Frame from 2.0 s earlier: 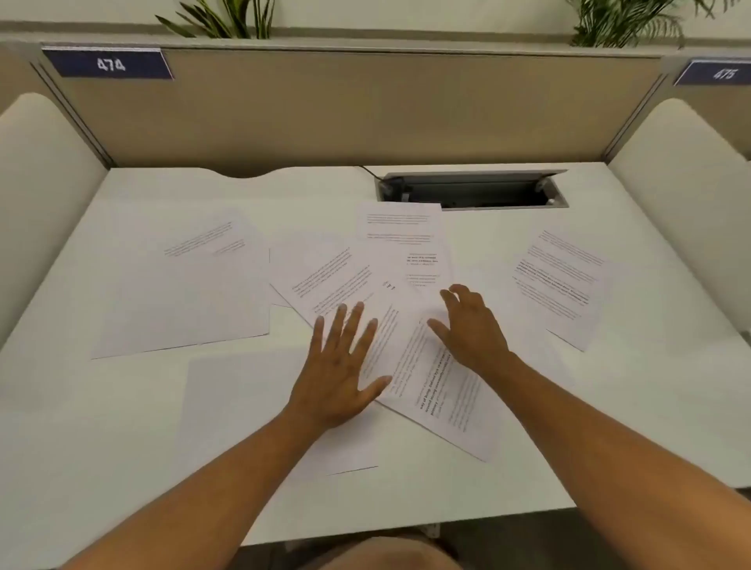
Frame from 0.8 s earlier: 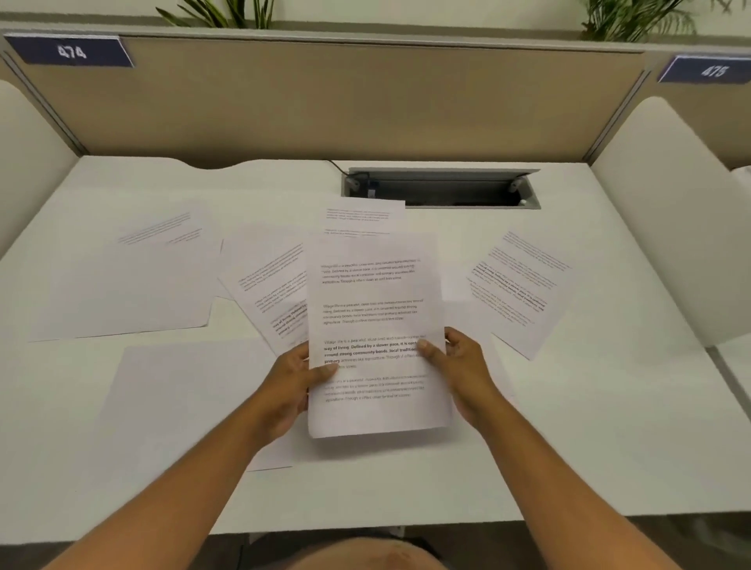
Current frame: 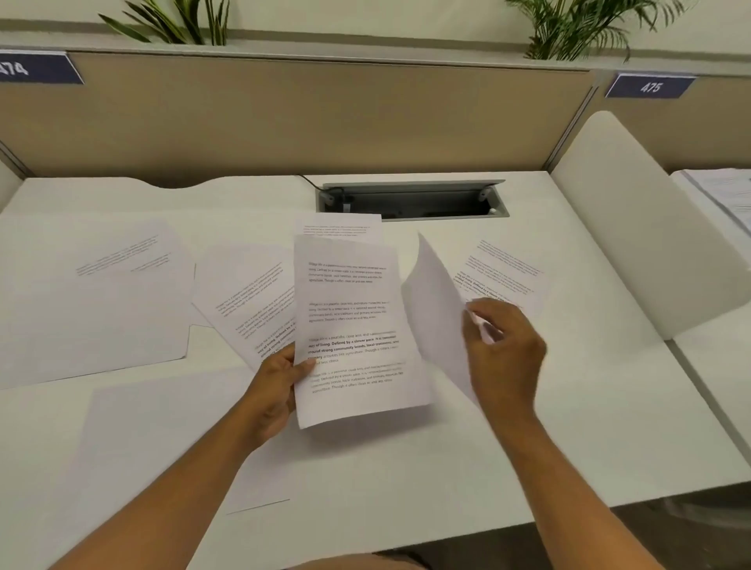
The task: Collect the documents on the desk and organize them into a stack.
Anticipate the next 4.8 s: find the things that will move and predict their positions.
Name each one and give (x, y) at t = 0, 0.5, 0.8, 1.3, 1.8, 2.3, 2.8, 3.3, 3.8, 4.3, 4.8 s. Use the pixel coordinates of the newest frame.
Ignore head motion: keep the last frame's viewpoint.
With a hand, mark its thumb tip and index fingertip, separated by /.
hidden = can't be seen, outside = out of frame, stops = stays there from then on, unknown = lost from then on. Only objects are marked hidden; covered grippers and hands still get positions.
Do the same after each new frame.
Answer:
printed white paper sheet: (444, 320) (263, 287) (281, 296) (462, 285) (462, 292) (421, 287) (330, 316) hidden hidden hidden hidden
printed white paper sheet: (502, 280) (502, 280) (502, 280) (502, 280) (495, 296) (508, 284) (391, 316) (298, 334) (211, 342) (181, 342) (183, 340)
printed white paper sheet: (255, 306) (255, 306) (255, 306) (255, 306) (255, 306) (255, 306) (255, 306) (282, 314) (309, 322) (291, 326) (317, 278)
left hand: (315, 360)/(324, 340) (304, 309)/(316, 290) (338, 330)/(343, 301) (373, 340)/(377, 320) (379, 341)/(377, 323) (354, 342)/(352, 322) (313, 348)/(311, 328) (267, 355)/(259, 336) (168, 370)/(171, 351) (132, 368)/(136, 347) (131, 366)/(135, 346)
right hand: (470, 326)/(470, 309) (321, 394)/(325, 366) (423, 325)/(457, 310) (452, 313)/(460, 294) (495, 325)/(536, 317) (537, 312)/(539, 301) (444, 335)/(439, 323) (347, 345)/(369, 322) (330, 347)/(364, 312) (335, 337)/(348, 315) (369, 304)/(372, 295)

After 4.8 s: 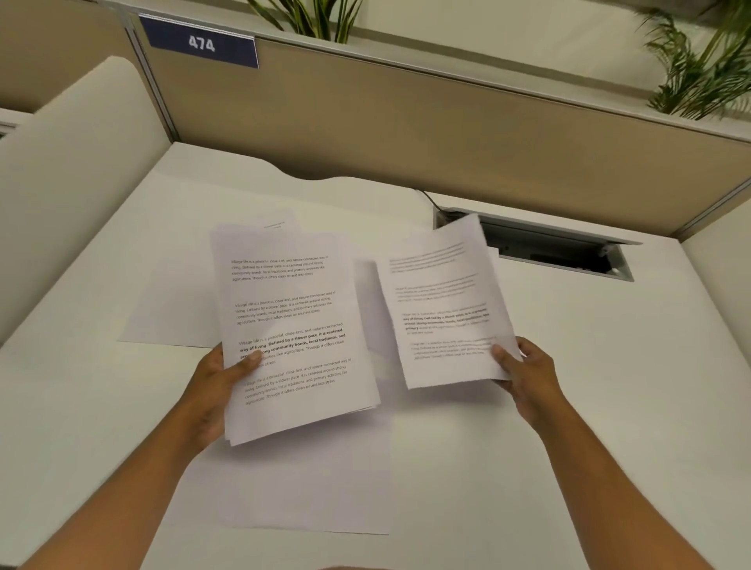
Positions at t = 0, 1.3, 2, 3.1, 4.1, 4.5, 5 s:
printed white paper sheet: (446, 308) (318, 338) (318, 323) (321, 335) (320, 319) (279, 328) hidden
printed white paper sheet: (373, 306) (373, 306) (481, 246) (427, 298) (468, 283) (353, 300) (312, 332)
printed white paper sheet: (473, 271) (473, 271) (473, 271) (473, 271) (491, 188) hidden hidden
left hand: (261, 354)/(263, 333) (290, 355)/(286, 332) (294, 335)/(294, 313) (295, 342)/(297, 319) (276, 323)/(284, 309) (268, 310)/(297, 309) (274, 358)/(274, 334)
right hand: (493, 348)/(495, 338) (422, 306)/(443, 271) (481, 286)/(488, 268) (459, 313)/(480, 306) (514, 306)/(512, 297) (422, 308)/(417, 300) (363, 338)/(389, 317)

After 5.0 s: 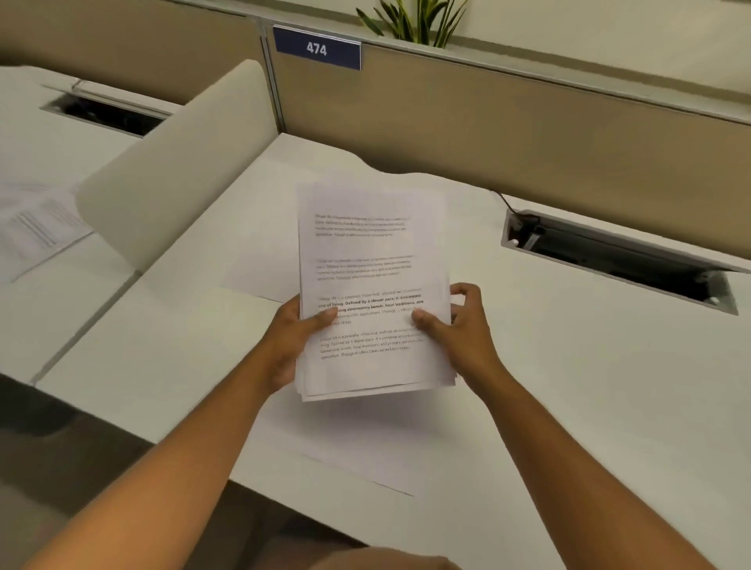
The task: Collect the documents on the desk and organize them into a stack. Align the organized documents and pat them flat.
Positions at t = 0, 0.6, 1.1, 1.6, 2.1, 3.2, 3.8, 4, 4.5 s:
printed white paper sheet: (373, 291) (286, 294) (295, 287) hidden hidden (309, 366) hidden hidden hidden
printed white paper sheet: (346, 435) (371, 405) (367, 193) (324, 267) (276, 275) (327, 252) (315, 277) (304, 280) (258, 289)
left hand: (338, 314)/(340, 295) (251, 315)/(257, 294) (256, 299)/(265, 283) (253, 261)/(293, 270) (243, 293)/(247, 277) (261, 280)/(287, 284) (271, 297)/(280, 279) (268, 292)/(277, 277) (217, 296)/(228, 286)
right hand: (417, 310)/(445, 297) (415, 371)/(423, 359) (393, 232)/(396, 216) (274, 348)/(273, 324) (315, 275)/(340, 254) (286, 197)/(282, 208) (337, 216)/(392, 190) (341, 254)/(357, 246) (348, 263)/(360, 251)

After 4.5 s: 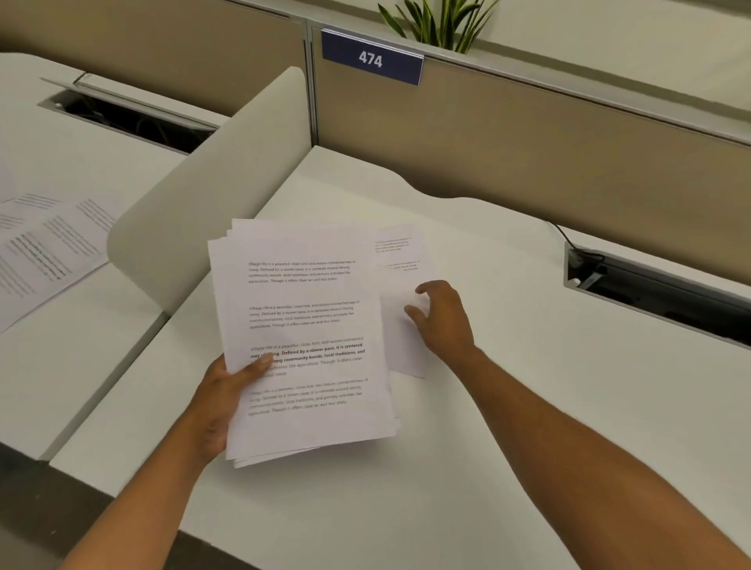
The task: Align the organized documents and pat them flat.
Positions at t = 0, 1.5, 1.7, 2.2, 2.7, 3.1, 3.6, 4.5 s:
printed white paper sheet: (307, 338) (286, 316) (289, 318) (294, 318) (303, 322) (317, 315) (364, 298) hidden
printed white paper sheet: (402, 323) (421, 311) (419, 311) (435, 297) (407, 296) (457, 280) (449, 345) (623, 364)
printed white paper sheet: (399, 249) (399, 249) (399, 249) (399, 249) (429, 222) (457, 197) hidden hidden
left hand: (272, 359)/(279, 341) (255, 335)/(261, 319) (260, 337)/(267, 322) (265, 337)/(271, 325) (276, 340)/(276, 326) (292, 332)/(293, 319) (365, 310)/(384, 319) (536, 354)/(553, 350)
right hand: (409, 310)/(420, 295) (378, 382)/(390, 372) (425, 318)/(431, 322) (467, 291)/(474, 292) (432, 301)/(456, 288) (494, 298)/(498, 289) (498, 368)/(506, 355) (670, 399)/(681, 380)

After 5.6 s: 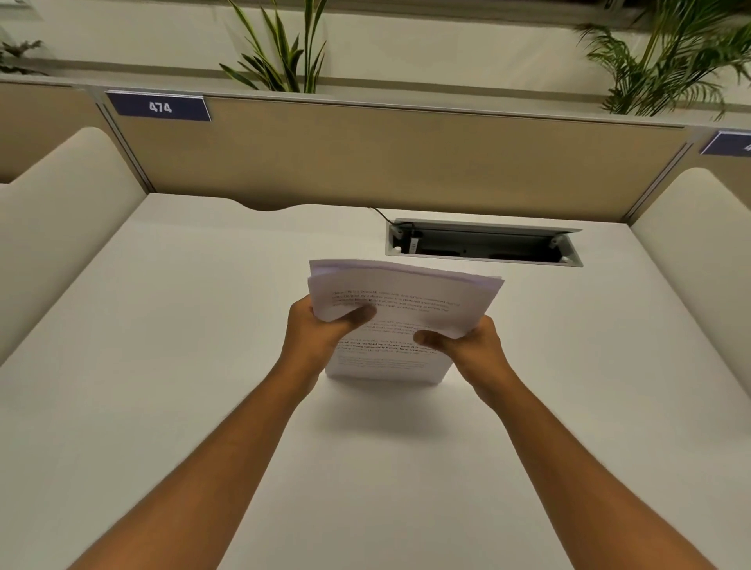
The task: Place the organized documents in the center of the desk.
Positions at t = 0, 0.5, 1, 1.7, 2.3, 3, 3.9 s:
printed white paper sheet: (397, 323) (395, 326) (394, 318) (393, 337) (395, 329) (332, 332) (310, 255)
left hand: (373, 309)/(359, 287) (373, 324)/(362, 299) (374, 323)/(365, 297) (370, 347)/(363, 318) (369, 356)/(365, 346) (281, 329)/(284, 346) (270, 251)/(271, 259)
right hand: (412, 336)/(426, 298) (409, 333)/(424, 303) (409, 331)/(425, 299) (406, 346)/(417, 317) (407, 360)/(412, 340) (359, 341)/(369, 335) (347, 265)/(358, 263)

